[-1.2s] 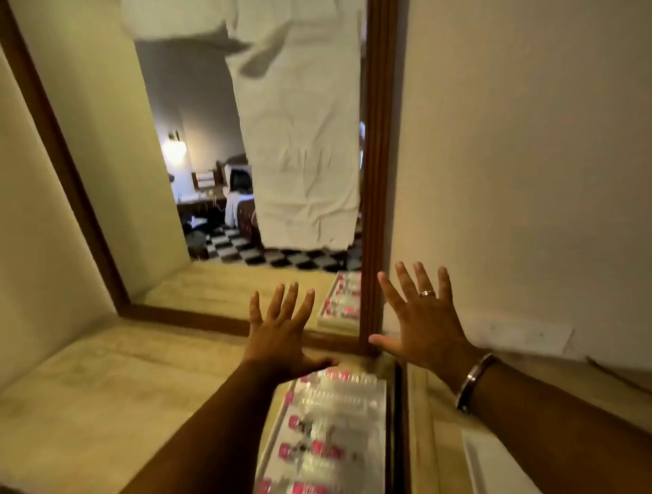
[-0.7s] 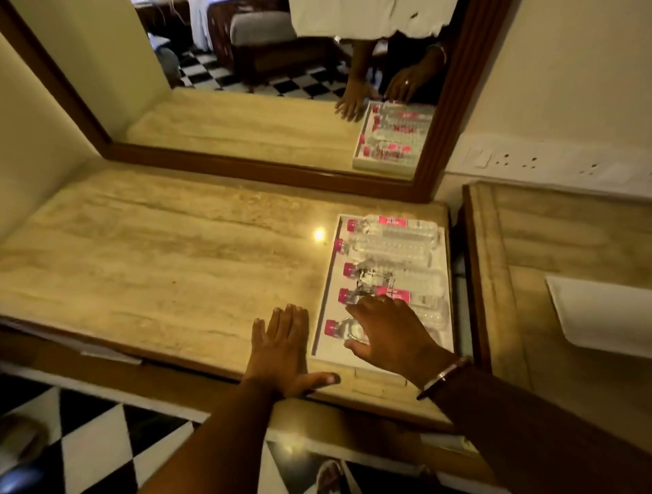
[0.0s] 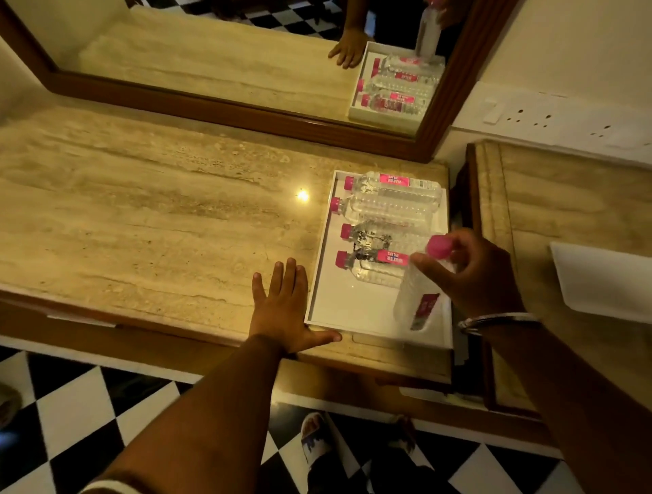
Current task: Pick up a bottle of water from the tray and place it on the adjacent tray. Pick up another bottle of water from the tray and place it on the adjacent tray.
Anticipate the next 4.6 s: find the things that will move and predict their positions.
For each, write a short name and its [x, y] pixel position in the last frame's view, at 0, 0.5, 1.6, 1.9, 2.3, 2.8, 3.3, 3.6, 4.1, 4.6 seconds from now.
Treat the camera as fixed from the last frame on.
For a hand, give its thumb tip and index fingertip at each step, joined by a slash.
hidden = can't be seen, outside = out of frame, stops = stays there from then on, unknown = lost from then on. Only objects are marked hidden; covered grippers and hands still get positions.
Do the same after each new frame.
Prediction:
clear water bottle with pink cap: [422, 286] [476, 289] [650, 261] [641, 266] [624, 273] stops
clear water bottle with pink cap: [385, 267] [385, 267] [385, 267] [385, 267] [385, 267] [385, 267] [398, 280] [409, 261] [419, 260] outside
left hand: [339, 333]/[297, 266] [371, 334]/[321, 254] [631, 365]/[535, 285] [633, 365]/[535, 285] [587, 369]/[523, 281] [326, 333]/[276, 259] [313, 336]/[284, 263] [312, 334]/[285, 265] [314, 333]/[283, 260] [560, 367]/[507, 267]
right hand: [415, 255]/[436, 246] [496, 264]/[508, 254] outside outside outside [368, 274]/[371, 233] [348, 277]/[349, 274] [398, 226]/[418, 224] [423, 238]/[450, 231] outside

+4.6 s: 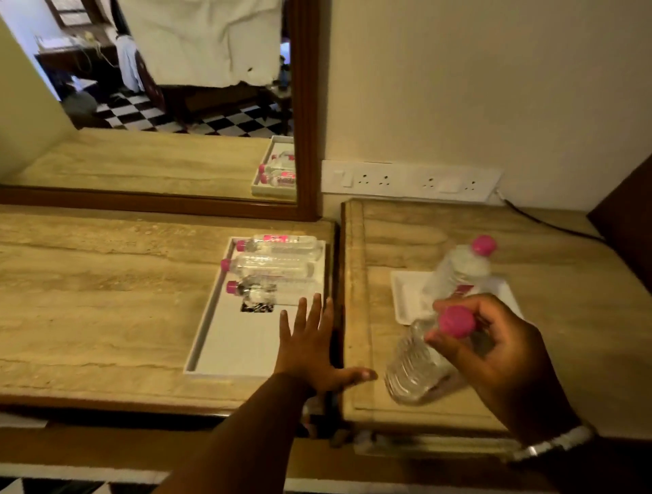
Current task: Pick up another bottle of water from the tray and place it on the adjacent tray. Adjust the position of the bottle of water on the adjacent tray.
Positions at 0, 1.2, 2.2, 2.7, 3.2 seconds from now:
clear water bottle with pink cap: [456, 275] [456, 275] [438, 279] [435, 269] [435, 266]
clear water bottle with pink cap: [428, 359] [500, 279] [486, 278] [488, 267] [491, 268]
left hand: [371, 372]/[328, 294] [440, 355]/[377, 293] [463, 306]/[438, 267] [454, 300]/[433, 259] [446, 311]/[405, 262]
right hand: [430, 336]/[440, 314] [512, 262]/[515, 245] [457, 302]/[499, 280] [455, 291]/[498, 267] [468, 310]/[515, 267]

